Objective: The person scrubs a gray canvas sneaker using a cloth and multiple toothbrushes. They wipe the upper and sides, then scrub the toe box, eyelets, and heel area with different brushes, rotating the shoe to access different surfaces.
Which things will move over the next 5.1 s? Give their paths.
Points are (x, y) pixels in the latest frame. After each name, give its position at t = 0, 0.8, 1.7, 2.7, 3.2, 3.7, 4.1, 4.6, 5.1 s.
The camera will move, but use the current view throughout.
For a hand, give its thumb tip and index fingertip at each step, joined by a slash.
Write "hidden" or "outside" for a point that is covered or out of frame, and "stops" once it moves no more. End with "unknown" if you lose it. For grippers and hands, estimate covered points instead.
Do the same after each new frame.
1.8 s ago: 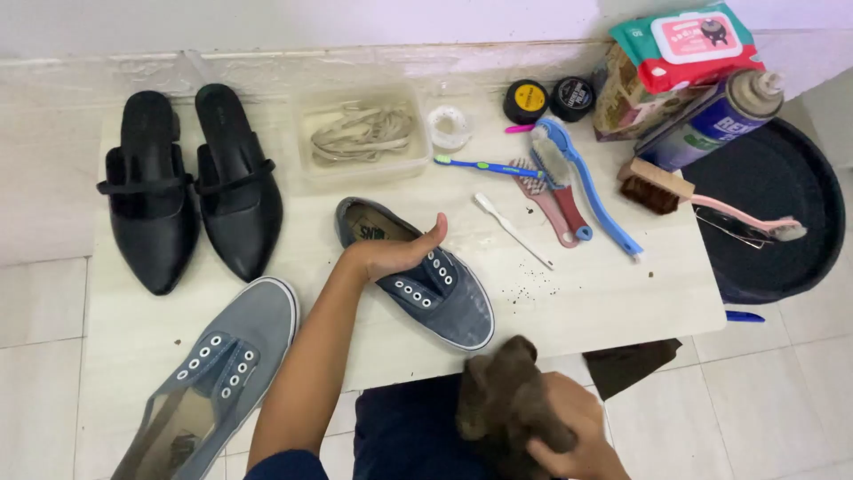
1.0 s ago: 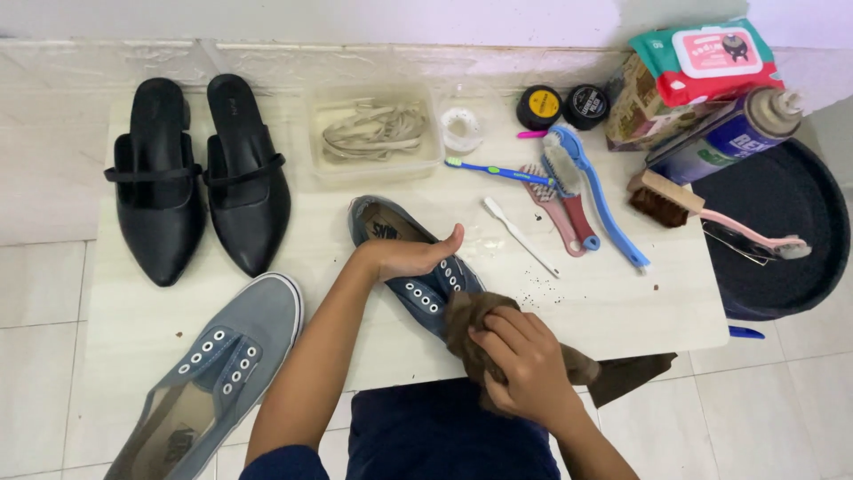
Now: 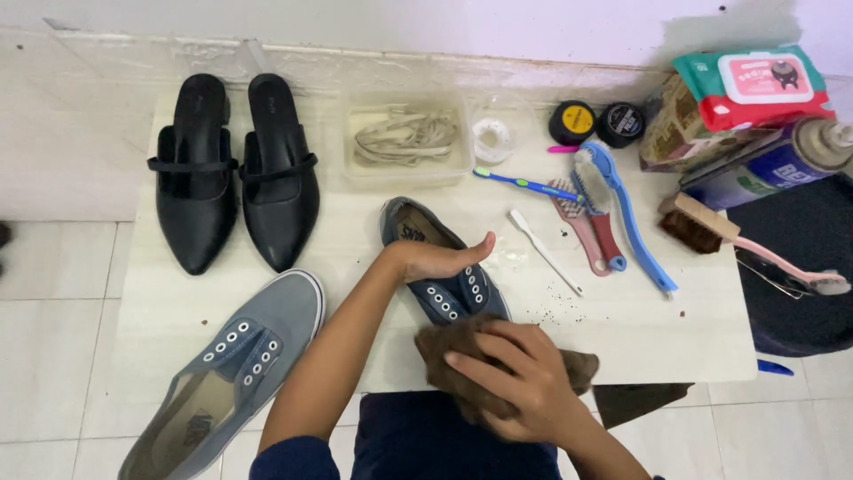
dark gray canvas sneaker: (444, 279) (439, 281) (439, 282) (444, 286) (466, 264) (479, 255) (478, 251) (503, 287) (507, 286)
brown cloth: (490, 369) (512, 351) (556, 368) (545, 353) (510, 416) (493, 412) (487, 412) (483, 419) (483, 419)
left hand: (493, 232)/(482, 250) (492, 232)/(483, 249) (494, 233)/(479, 250) (486, 228)/(484, 249) (450, 200)/(461, 222) (447, 200)/(501, 209) (439, 207)/(494, 208) (447, 261)/(504, 260) (440, 270)/(503, 267)
right hand: (475, 390)/(451, 359) (470, 360)/(445, 329) (496, 374)/(498, 337) (516, 341)/(514, 286) (478, 449)/(459, 398) (462, 432)/(442, 419) (464, 449)/(445, 423) (608, 322)/(638, 283) (608, 310)/(637, 280)

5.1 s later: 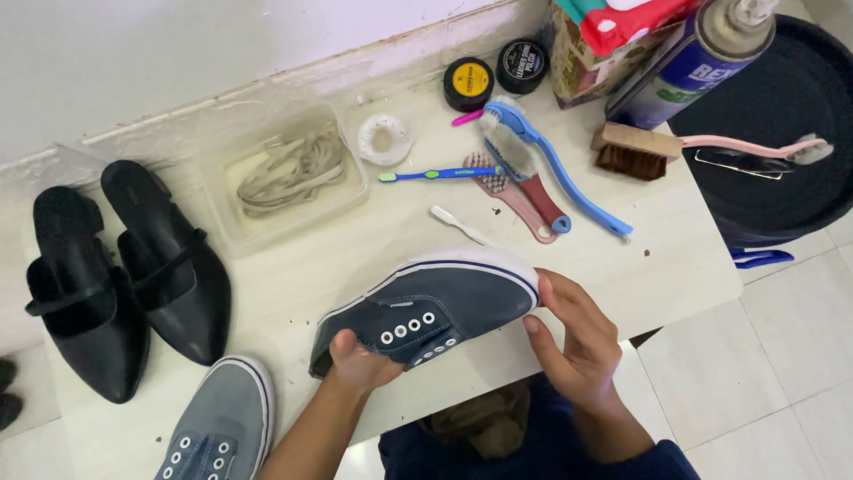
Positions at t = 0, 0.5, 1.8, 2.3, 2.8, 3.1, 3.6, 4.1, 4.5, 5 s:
dark gray canvas sneaker: (424, 316) (400, 294) (387, 285) (390, 289) (402, 294) stops
white toothbrush: (467, 231) (467, 231) (406, 137) (498, 163) (516, 237) (512, 237) (502, 266) (493, 282) (504, 248) (508, 249)
left hand: (342, 330)/(416, 295) (374, 262)/(431, 259) (413, 259)/(426, 258) (430, 293)/(425, 274) (439, 299)/(450, 278) (443, 299)/(447, 283) (447, 294)/(453, 283) (446, 296)/(453, 290) (442, 289)/(449, 284) (440, 289)/(448, 284)
right hand: (528, 316)/(543, 281) (525, 274)/(508, 248) (415, 104)/(418, 123) (504, 141)/(522, 153) (488, 214)/(529, 214) (483, 212)/(526, 213) (472, 245)/(511, 240) (461, 264)/(499, 258) (479, 225)/(518, 223) (482, 224)/(523, 223)

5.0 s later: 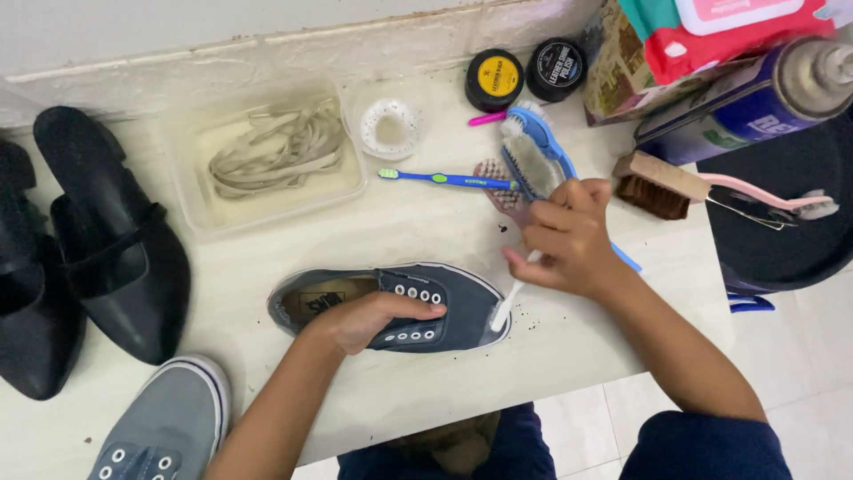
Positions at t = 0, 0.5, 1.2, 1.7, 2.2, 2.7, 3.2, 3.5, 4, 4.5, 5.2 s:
brown cloth: (448, 445) (448, 445) (448, 445) (448, 445) (448, 445) (448, 445) (448, 445) (448, 445) (448, 445) (448, 445) (512, 443)
white toothbrush: (520, 279) (520, 278) (539, 275) (513, 307) (514, 300) (516, 302) (524, 295) (517, 306) (587, 260) (555, 427) (535, 392)
left hand: (437, 310)/(443, 298) (439, 312)/(444, 300) (430, 321)/(437, 305) (437, 317)/(445, 306) (438, 314)/(446, 308) (449, 323)/(457, 312) (448, 318)/(456, 306) (451, 323)/(456, 308) (445, 314)/(442, 298) (438, 320)/(450, 306) (435, 308)/(447, 292)
right hand: (497, 248)/(542, 253) (497, 249)/(539, 250) (514, 239)/(564, 250) (485, 283)/(529, 283) (490, 279)/(531, 279) (493, 277)/(538, 274) (499, 266)/(540, 265) (491, 282)/(527, 279) (574, 222)/(621, 243) (496, 430)/(521, 439) (494, 362)/(506, 373)

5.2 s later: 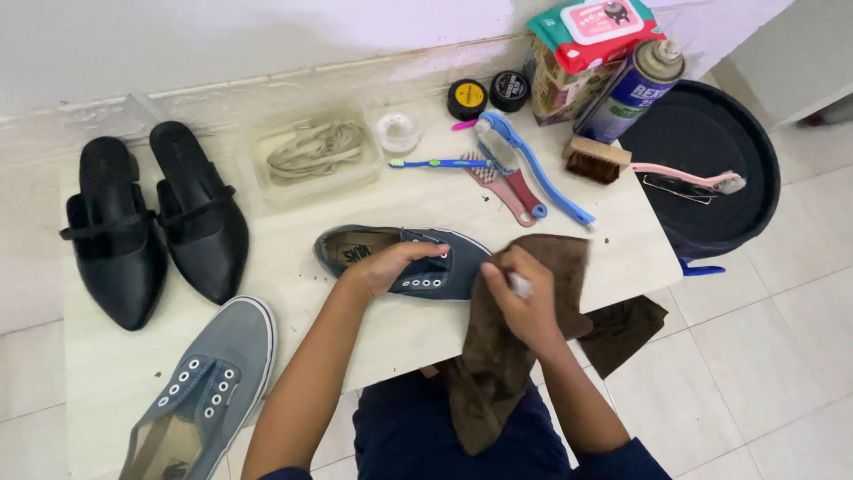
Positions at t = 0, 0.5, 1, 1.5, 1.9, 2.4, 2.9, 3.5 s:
dark gray canvas sneaker: (407, 263) (406, 260) (406, 260) (409, 258) (411, 259) (411, 264) (387, 271) (402, 258)
brown cloth: (509, 333) (500, 330) (499, 334) (492, 352) (498, 345) (475, 390) (472, 399) (472, 399)
white toothbrush: (520, 284) (495, 242) (526, 265) (517, 327) (487, 284) (428, 433) (492, 266) (434, 125)
left hand: (440, 244)/(448, 247) (448, 234)/(434, 241) (446, 229)/(435, 238) (442, 230)/(450, 239) (441, 215)/(436, 232) (455, 230)/(445, 234) (438, 247)/(419, 257) (445, 223)/(437, 232)
right hand: (487, 263)/(498, 276) (485, 257)/(495, 254) (504, 270)/(508, 252) (500, 315)/(504, 301) (494, 294)/(493, 269) (436, 450)/(428, 433) (530, 282)/(523, 281) (462, 92)/(453, 95)

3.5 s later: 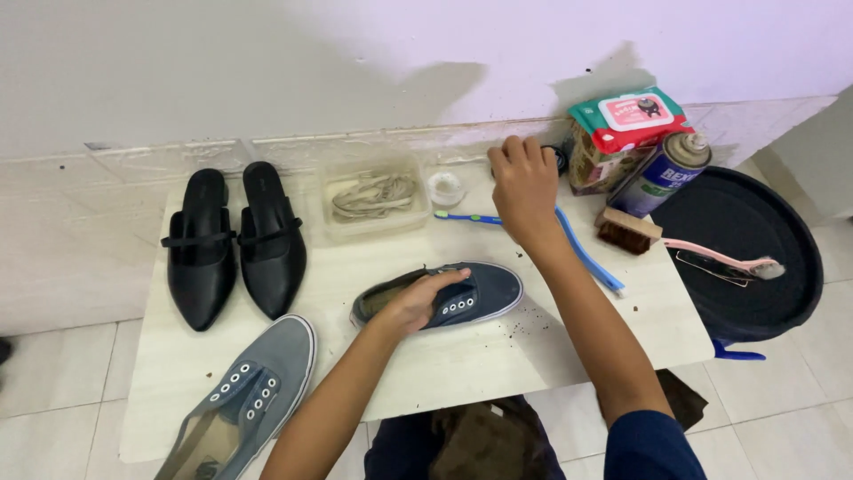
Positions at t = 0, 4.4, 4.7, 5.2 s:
white toothbrush: (480, 184) (497, 196) stops
blue and green toothbrush: (476, 217) (485, 218) (494, 205) (473, 172)
left hand: (482, 268)/(472, 278) outside/(635, 471) (452, 262)/(454, 288) (464, 295)/(441, 309)
right hand: (507, 159)/(499, 162) (506, 220)/(507, 215) (518, 206)/(512, 195) (472, 175)/(473, 171)

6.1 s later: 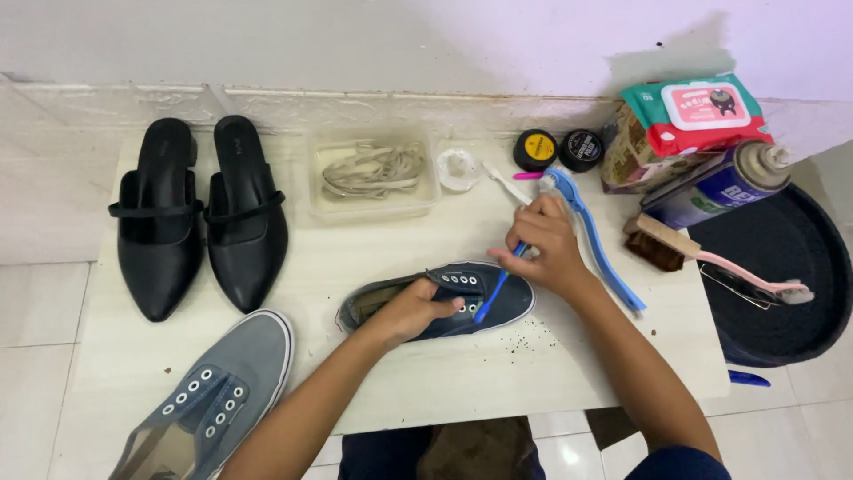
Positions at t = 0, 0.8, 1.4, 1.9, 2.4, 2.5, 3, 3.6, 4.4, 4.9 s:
dark gray canvas sneaker: (436, 301) (438, 299) (437, 301) (437, 299) (436, 301) (437, 299) (437, 301) (427, 269) (440, 271) (441, 275)
blue and green toothbrush: (503, 277) (506, 273) (490, 285) (506, 264) (487, 279) (525, 243) (483, 155) (501, 234) (478, 284) (477, 292)
left hand: (463, 306)/(470, 278) (461, 306)/(468, 285) (458, 299)/(469, 288) (462, 302)/(470, 288) (459, 295)/(468, 287) (460, 297)/(468, 289) (456, 294)/(451, 296) (411, 258)/(439, 245) (387, 259)/(465, 248) (375, 266)/(471, 253)
right hand: (483, 257)/(511, 255) (492, 245)/(517, 246) (473, 258)/(501, 258) (485, 242)/(514, 248) (475, 248)/(503, 253) (519, 211)/(541, 222) (498, 146)/(498, 151) (488, 227)/(514, 220) (476, 271)/(502, 251) (476, 276)/(501, 257)

